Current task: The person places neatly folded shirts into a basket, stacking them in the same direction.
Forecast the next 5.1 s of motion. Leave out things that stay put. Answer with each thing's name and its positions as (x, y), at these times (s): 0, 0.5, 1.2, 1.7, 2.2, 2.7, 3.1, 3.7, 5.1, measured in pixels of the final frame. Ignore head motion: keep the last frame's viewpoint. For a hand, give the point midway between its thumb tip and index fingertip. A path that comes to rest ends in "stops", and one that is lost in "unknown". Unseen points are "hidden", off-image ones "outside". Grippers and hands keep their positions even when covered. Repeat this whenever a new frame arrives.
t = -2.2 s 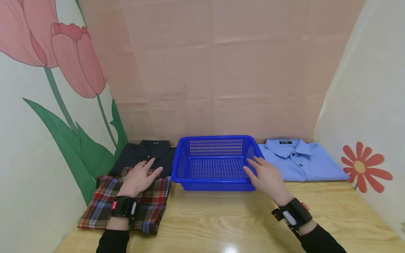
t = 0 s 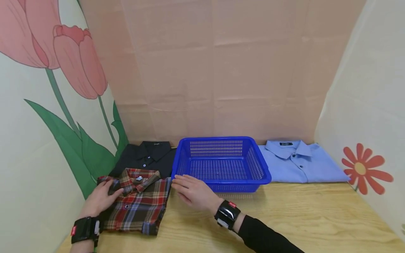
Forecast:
red plaid folded shirt: (130, 201) (130, 201) (130, 201) (130, 202) (130, 200) (129, 198) (130, 191) (138, 175) (177, 160)
left hand: (127, 184) (119, 189) (115, 197) (116, 195) (118, 201) (118, 200) (118, 191) (125, 174) (165, 155)
right hand: (185, 191) (178, 203) (175, 207) (168, 207) (159, 198) (156, 193) (160, 187) (173, 168) (207, 154)

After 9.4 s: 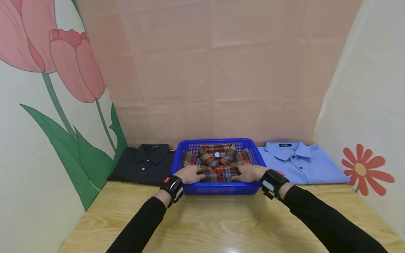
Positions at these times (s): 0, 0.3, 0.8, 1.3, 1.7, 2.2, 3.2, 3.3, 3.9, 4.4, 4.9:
left hand: (214, 174) (214, 174) (214, 173) (213, 165) (207, 161) (202, 164) (193, 163) (192, 163) (181, 162) (166, 167) (158, 176)
right hand: (244, 172) (245, 176) (243, 173) (240, 169) (238, 163) (229, 165) (208, 171) (205, 172) (186, 176) (178, 182) (171, 198)

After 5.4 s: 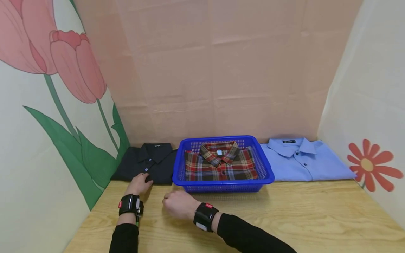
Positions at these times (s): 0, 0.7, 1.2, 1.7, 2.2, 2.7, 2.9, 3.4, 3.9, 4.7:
black folded shirt: (146, 163) (145, 169) (145, 171) (145, 171) (146, 172) (147, 175) (146, 176) (148, 179) (146, 181) (142, 173)
left hand: (160, 178) (158, 178) (152, 177) (134, 182) (135, 182) (132, 178) (133, 182) (137, 181) (137, 181) (135, 175)
right hand: (177, 207) (179, 194) (177, 195) (177, 193) (178, 196) (179, 187) (178, 185) (178, 186) (176, 184) (164, 181)

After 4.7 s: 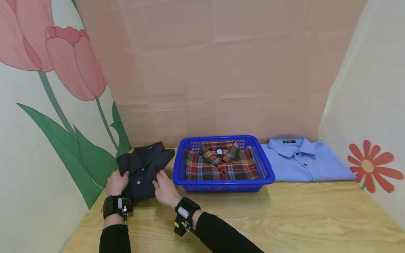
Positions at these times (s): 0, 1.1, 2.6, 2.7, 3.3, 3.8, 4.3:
black folded shirt: (142, 172) (147, 161) (170, 156) (172, 155) (188, 152) (205, 151) (214, 153)
left hand: (134, 174) (139, 161) (161, 156) (163, 155) (178, 153) (194, 151) (201, 152)
right hand: (164, 180) (168, 166) (202, 151) (205, 150) (221, 149) (238, 150) (248, 152)

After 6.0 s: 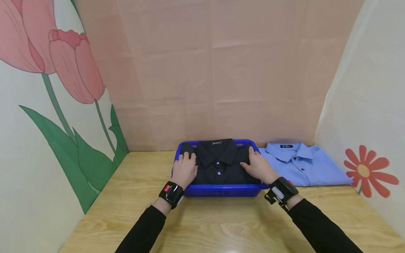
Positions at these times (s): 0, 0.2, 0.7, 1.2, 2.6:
left hand: (206, 161) (210, 167) (213, 169) (213, 166) (257, 171)
right hand: (257, 154) (251, 160) (245, 170) (248, 166) (266, 161)

